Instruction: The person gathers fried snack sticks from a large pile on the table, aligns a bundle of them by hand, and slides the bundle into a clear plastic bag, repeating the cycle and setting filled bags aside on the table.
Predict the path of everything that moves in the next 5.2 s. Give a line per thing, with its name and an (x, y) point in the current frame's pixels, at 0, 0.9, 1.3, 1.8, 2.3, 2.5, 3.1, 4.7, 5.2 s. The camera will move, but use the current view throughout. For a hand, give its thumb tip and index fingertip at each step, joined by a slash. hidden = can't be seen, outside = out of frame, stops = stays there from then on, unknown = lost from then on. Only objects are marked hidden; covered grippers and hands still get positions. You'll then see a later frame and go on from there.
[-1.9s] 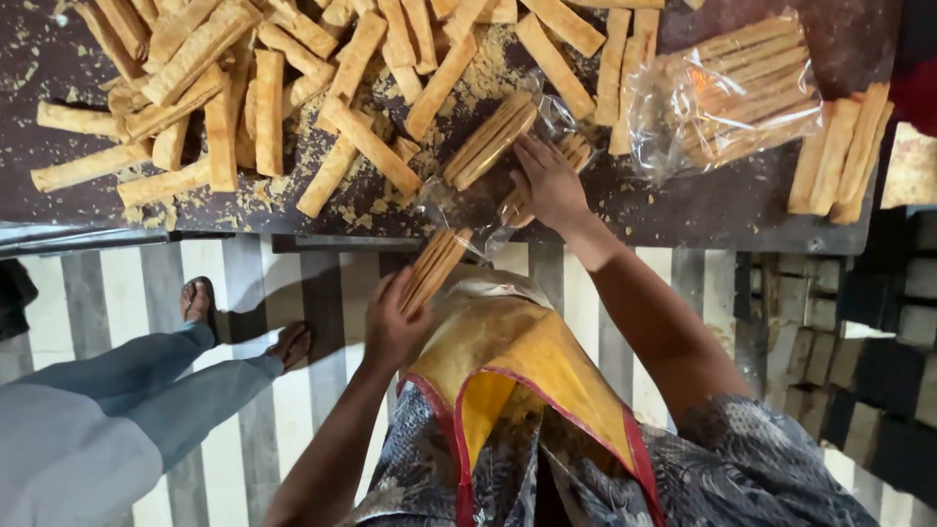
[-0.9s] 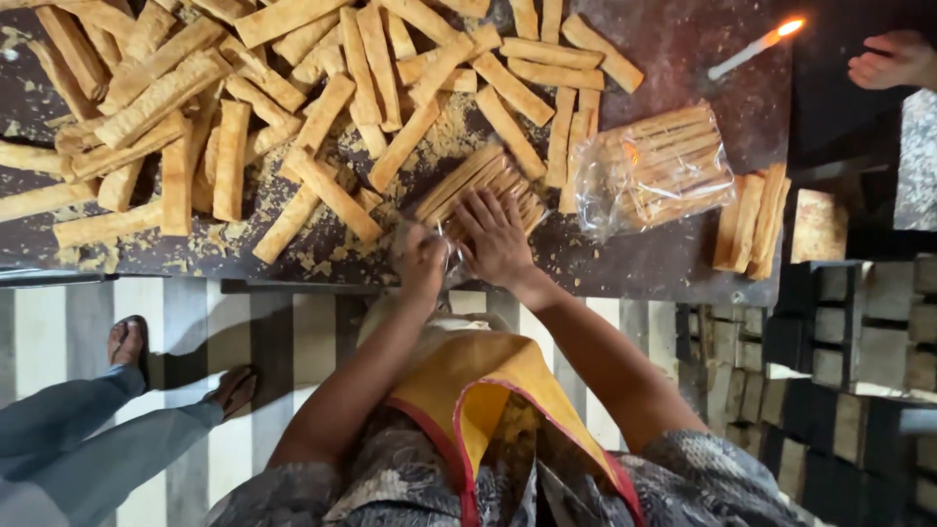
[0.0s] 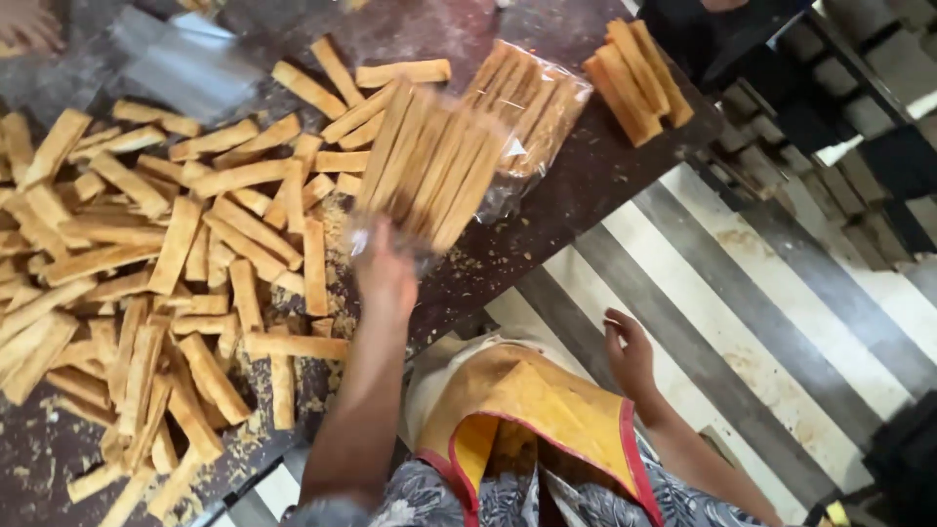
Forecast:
clear plastic bag of snack sticks: (429, 168) (178, 17) outside stops
clear plastic bag: hidden hidden outside (312, 39) (379, 268) (352, 283) (323, 302) hidden (412, 222)
left hand: (383, 220)/(385, 209) (300, 345)/(306, 340) (277, 338)/(280, 332) (256, 307)/(249, 298) (274, 308)/(251, 302) (346, 341)/(318, 316) (303, 334)/(270, 327) outside outside
right hand: (608, 325)/(609, 308) (336, 122)/(327, 101) (261, 23)/outside (267, 75)/(288, 87) (380, 258)/(381, 260) (366, 300)/(375, 294) (320, 314)/(305, 321) unknown

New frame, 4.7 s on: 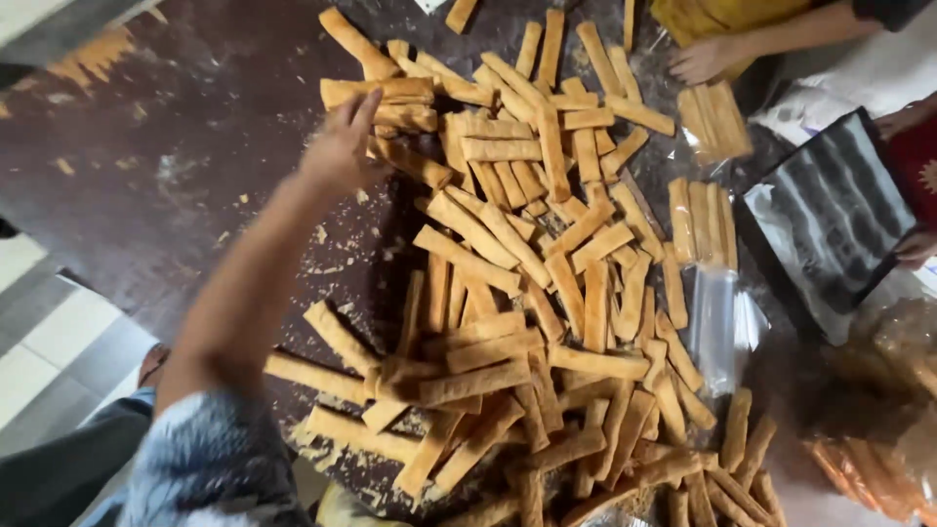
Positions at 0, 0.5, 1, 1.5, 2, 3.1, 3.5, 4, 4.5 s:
clear plastic bag: hidden outside outside outside outside outside outside (549, 474) (587, 510)
bundle of fried snack sticks: (384, 105) (405, 101) (437, 170) (598, 415) (503, 400) outside outside outside (560, 471)
left hand: (393, 174)/(374, 83) (381, 144)/(390, 74) (421, 215)/(409, 159) (568, 460)/(585, 386) (491, 426)/(477, 412) outside/(532, 497) outside outside (552, 501)/(545, 468)

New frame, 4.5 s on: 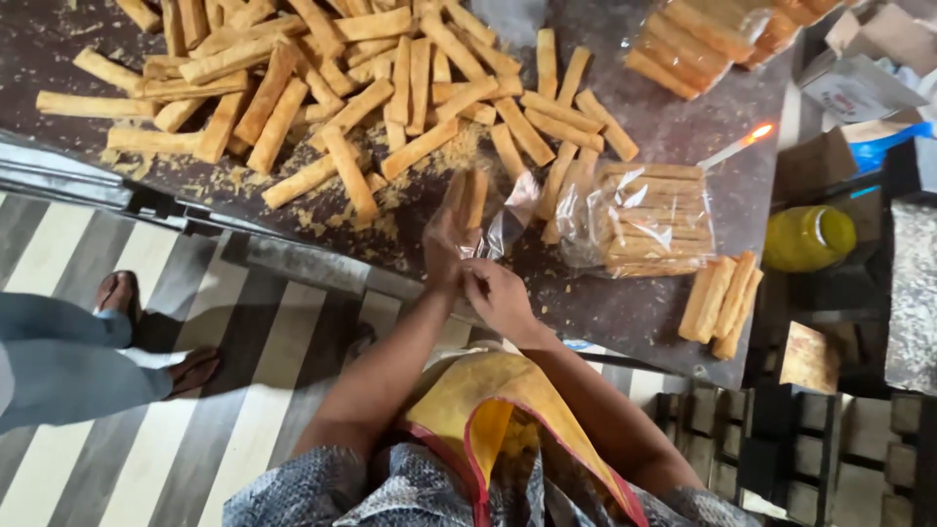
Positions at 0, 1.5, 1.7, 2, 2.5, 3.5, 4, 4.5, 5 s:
clear plastic bag: (490, 212) hidden hidden (522, 233) (520, 222) (532, 258) stops
bundle of fried snack sticks: (468, 205) (516, 243) stops
bundle of fried snack sticks: hidden outside outside outside outside (388, 158) (518, 283) (524, 280) (444, 332)
left hand: (476, 236)/(453, 207) (236, 30)/(232, 25) outside outside (243, 17)/outside (385, 176)/(385, 143) (473, 291)/(508, 286) (478, 326)/(473, 277) (404, 377)/(389, 334)

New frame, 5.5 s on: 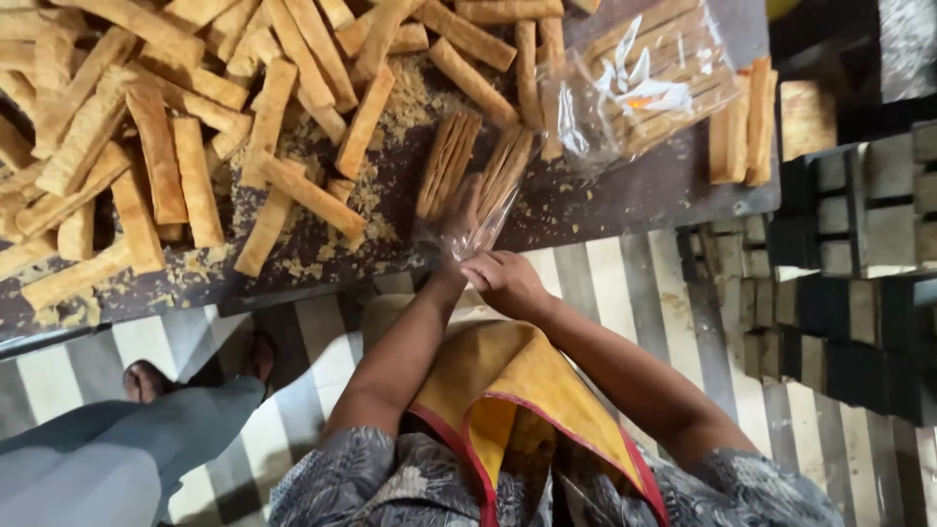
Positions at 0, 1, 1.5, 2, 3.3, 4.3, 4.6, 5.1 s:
clear plastic bag: (474, 179) (471, 196) (510, 215) (510, 215) (510, 215) (510, 215) (510, 215) (495, 220)
bundle of fried snack sticks: (499, 183) (531, 225) stops
bundle of fried snack sticks: hidden hidden (40, 150) (137, 183) (75, 197) (301, 209) (381, 238) (463, 297)
left hand: (479, 212)/(475, 179) (107, 201)/(87, 187) (52, 199)/(19, 169) (115, 241)/(109, 213) (92, 242)/(67, 215) (298, 261)/(271, 226) (382, 284)/(346, 246) (460, 326)/(440, 291)
right hand: (465, 272)/(465, 267) (439, 222)/(438, 184) (178, 199)/(185, 132) (202, 172)/(202, 135) (207, 163)/(200, 110) (310, 229)/(310, 207) (396, 251)/(393, 231) (519, 246)/(530, 212)

